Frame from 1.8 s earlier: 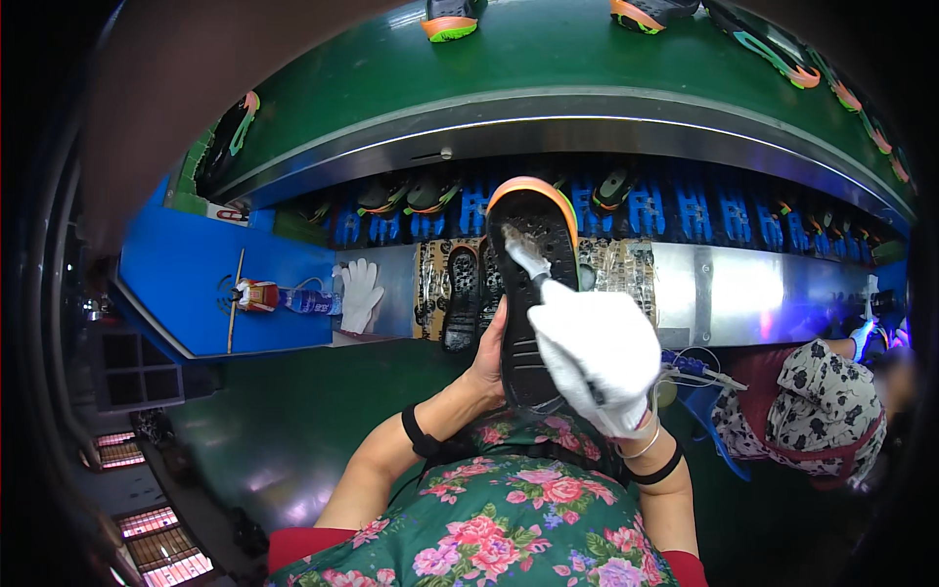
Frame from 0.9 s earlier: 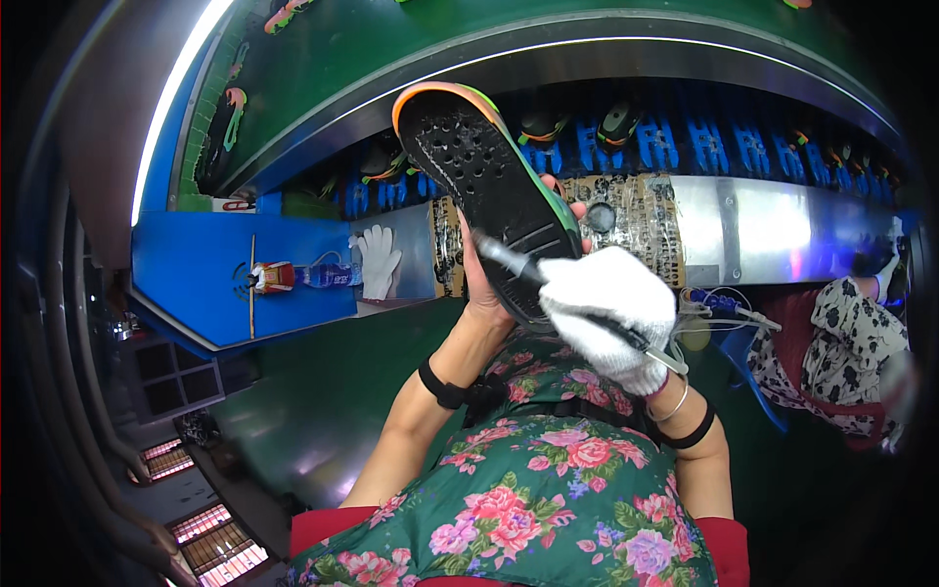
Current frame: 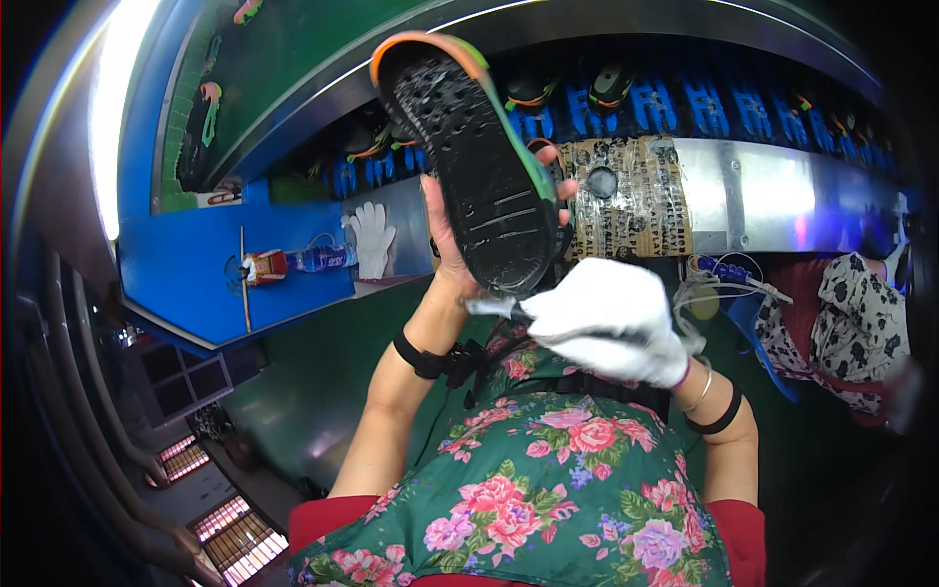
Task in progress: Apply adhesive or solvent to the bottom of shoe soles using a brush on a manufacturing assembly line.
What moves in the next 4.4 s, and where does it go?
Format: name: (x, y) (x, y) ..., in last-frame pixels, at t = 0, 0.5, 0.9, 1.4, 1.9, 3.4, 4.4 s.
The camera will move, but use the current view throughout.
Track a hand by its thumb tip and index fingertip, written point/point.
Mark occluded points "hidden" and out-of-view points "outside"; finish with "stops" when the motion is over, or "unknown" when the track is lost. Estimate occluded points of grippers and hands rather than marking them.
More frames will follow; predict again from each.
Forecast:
glue brush with feed tube: (525, 311) (530, 286) (534, 289) (549, 231) (623, 184) (642, 209) (587, 157)
black sole with orange-green trim: (472, 161) (520, 163) (559, 164) (537, 177) (275, 155) hidden hidden
black sole with orange-green trim: hidden hidden hidden hidden hidden (484, 161) (586, 221)
left hand: (417, 170)/(526, 139) (435, 171)/(548, 153) (474, 162)/(548, 167) (469, 171)/(543, 165) (213, 202)/(287, 115) (475, 179)/(509, 172) (496, 205)/(607, 187)
right hand: (550, 335)/(539, 325) (558, 326)/(549, 310) (564, 345)/(532, 327) (577, 250)/(570, 234) (652, 197)/(650, 172) (676, 220)/(667, 191) (627, 224)/(626, 195)

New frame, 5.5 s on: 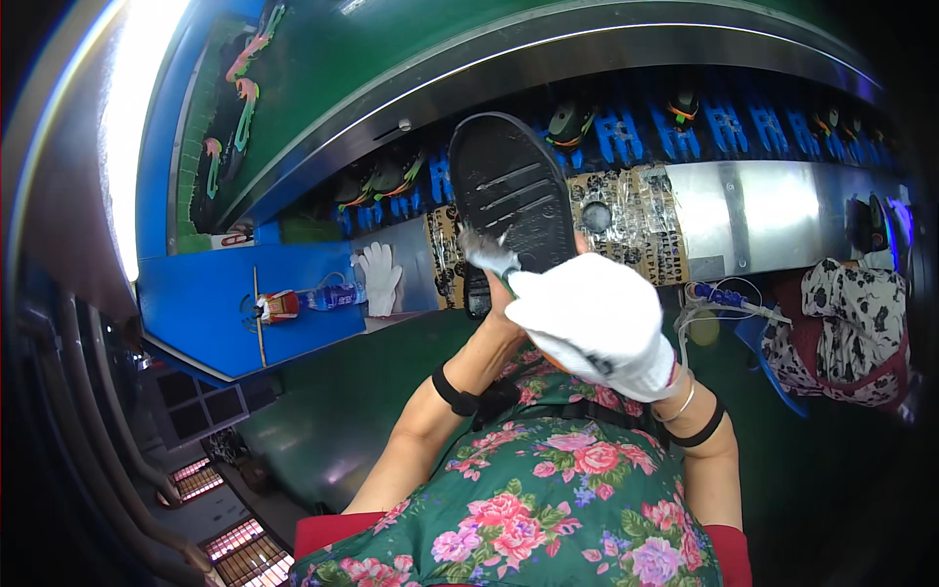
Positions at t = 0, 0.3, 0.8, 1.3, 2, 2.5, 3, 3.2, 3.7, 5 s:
glue brush with feed tube: (514, 276) (517, 281) (525, 299) (530, 316) (548, 316) (557, 323) (552, 327) (529, 340) (564, 329) (568, 348)
black sole with orange-green trim: (516, 232) (513, 226) (489, 228) (476, 221) (460, 210) (460, 201) (465, 194) (473, 190) (484, 191) (574, 236)
left hand: (470, 239)/(560, 220) (454, 234)/(567, 235) (425, 235)/(539, 237) (423, 228)/(524, 222) (418, 221)/(511, 206) (433, 221)/(520, 207) (434, 210)/(521, 204) (415, 206)/(522, 196) (411, 203)/(533, 193) (466, 183)/(598, 206)
right hand: (549, 322)/(523, 298) (547, 331)/(519, 307) (548, 344)/(532, 326) (552, 357)/(535, 349) (569, 353)/(561, 338) (574, 348)/(573, 336) (572, 369)/(553, 354) (559, 389)/(528, 375) (578, 370)/(574, 359) (597, 394)/(574, 383)

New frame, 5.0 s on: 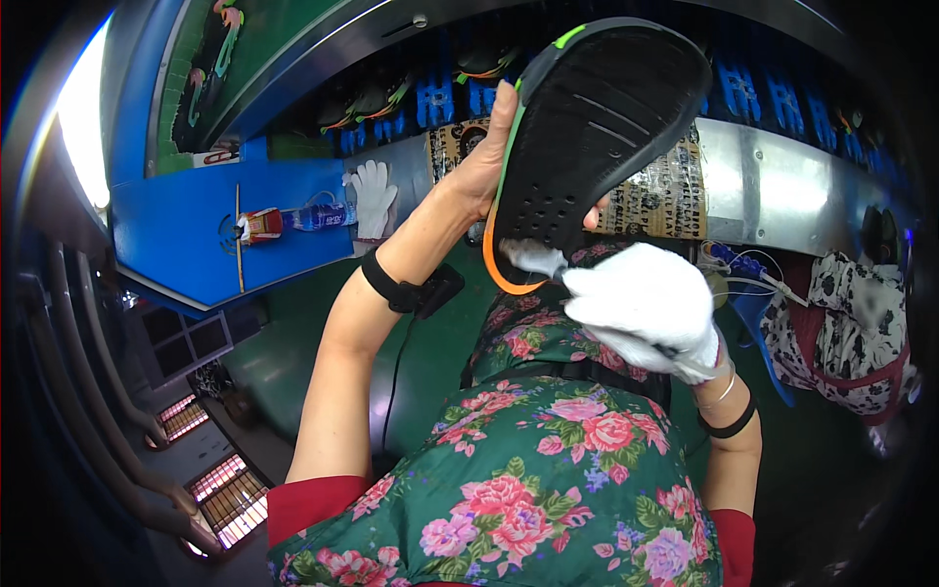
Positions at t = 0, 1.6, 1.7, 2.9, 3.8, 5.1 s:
glue brush with feed tube: (565, 273) (637, 97) (637, 90) (560, 173) (575, 227) (536, 298)
black sole with orange-green trim: (582, 150) (591, 152) (595, 156) (529, 109) (491, 117) (599, 132)
left hand: (463, 80)/(611, 124) (537, 143)/(626, 146) (543, 148)/(627, 152) (466, 111)/(599, 97) (444, 116)/(562, 89) (508, 111)/(575, 124)
right hand: (593, 332)/(569, 313) (650, 196)/(641, 148) (647, 192)/(637, 141) (571, 239)/(553, 216) (600, 265)/(602, 258) (573, 331)/(554, 315)

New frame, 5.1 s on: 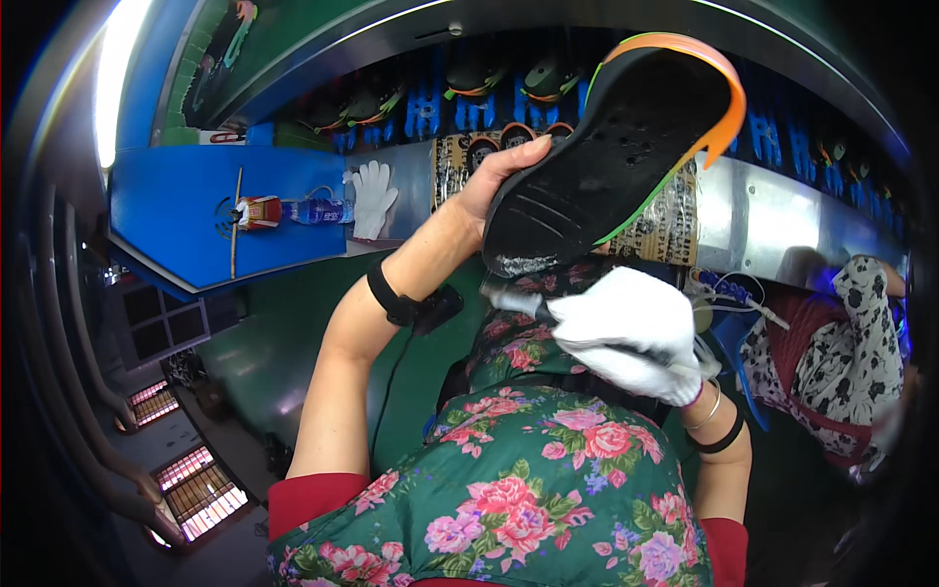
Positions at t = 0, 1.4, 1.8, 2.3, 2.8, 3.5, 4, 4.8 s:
glue brush with feed tube: (546, 310) (617, 188) (673, 211) (689, 232) (663, 193) (689, 135) (593, 170) (612, 182)
black sole with orange-green trim: hidden hidden hidden (475, 14) (596, 170) (634, 210) (598, 198) (568, 188)
left hand: (533, 132)/(591, 151) (272, 69)/(316, 37) outside (450, 93)/(410, 41) (592, 224)/(609, 176) (549, 168)/(650, 174) (505, 167)/(633, 168) (492, 175)/(599, 170)
right hand: (577, 343)/(563, 327) (635, 195)/(636, 183) (693, 221)/(695, 207) (709, 245)/(708, 225) (690, 228)/(695, 188) (665, 221)/(667, 189) (619, 247)/(609, 201) (624, 258)/(620, 225)

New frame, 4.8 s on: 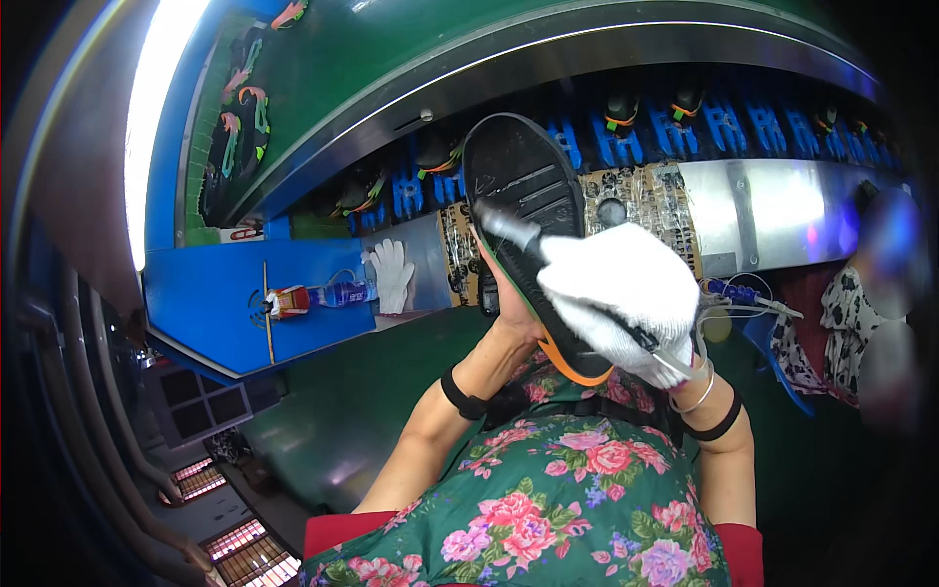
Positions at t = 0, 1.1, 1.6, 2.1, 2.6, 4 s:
glue brush with feed tube: (537, 245) (569, 253) (555, 294) (576, 292) (569, 307) (556, 319)
black sole with orange-green trim: (534, 244) (549, 242) (535, 230) (518, 215) (503, 194) (505, 174)
left hand: (468, 247)/(557, 220) (485, 238)/(585, 220) (462, 225)/(585, 230) (434, 213)/(563, 199) (410, 208)/(548, 187) (402, 194)/(550, 180)
right hand: (565, 305)/(547, 281) (587, 320)/(571, 288) (580, 335)/(567, 322) (595, 339)/(585, 319) (589, 342)/(583, 328) (577, 365)/(563, 349)

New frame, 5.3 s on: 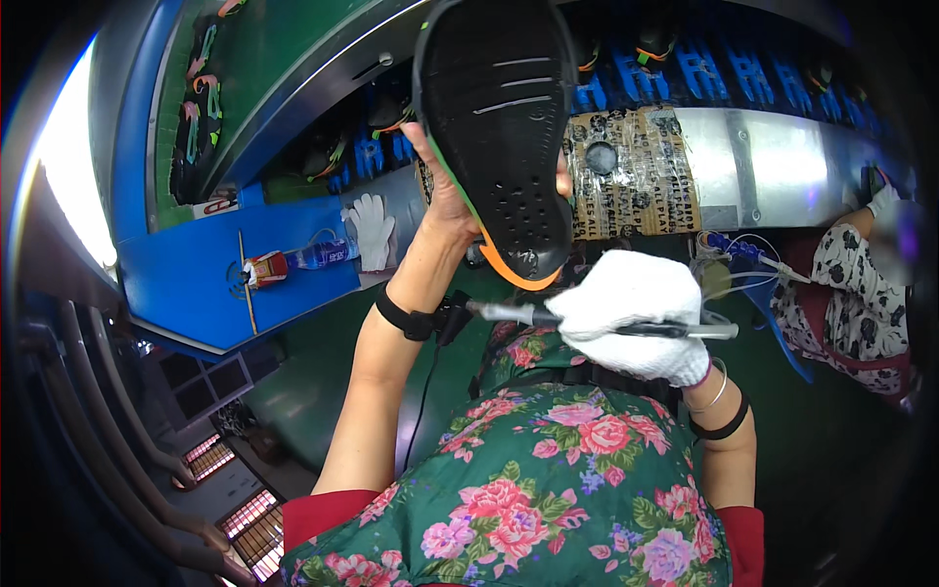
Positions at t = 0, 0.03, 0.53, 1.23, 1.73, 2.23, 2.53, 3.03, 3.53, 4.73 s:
glue brush with feed tube: (543, 317) (544, 316) (542, 287) (605, 196) (618, 230) (625, 116) (573, 135) (551, 165) (552, 213) (553, 307)
black sole with orange-green trim: (499, 135) (505, 136) (566, 171) (549, 203) (545, 177) (589, 179) (573, 174) (551, 160) (502, 144) (511, 130)
left hand: (370, 135)/(543, 118) (374, 131)/(546, 116) (483, 115)/(575, 147) (514, 171)/(561, 167) (465, 179)/(546, 170) (534, 179)/(615, 173) (526, 177)/(599, 167) (492, 163)/(582, 141) (441, 147)/(560, 103) (434, 146)/(563, 107)
right hand: (578, 339)/(568, 321) (578, 333)/(569, 316) (572, 333)/(545, 318) (620, 221)/(618, 196) (623, 277)/(630, 250) (640, 215)/(629, 174) (604, 222)/(581, 173) (583, 247)/(552, 214) (577, 264)/(570, 244) (577, 345)/(568, 341)

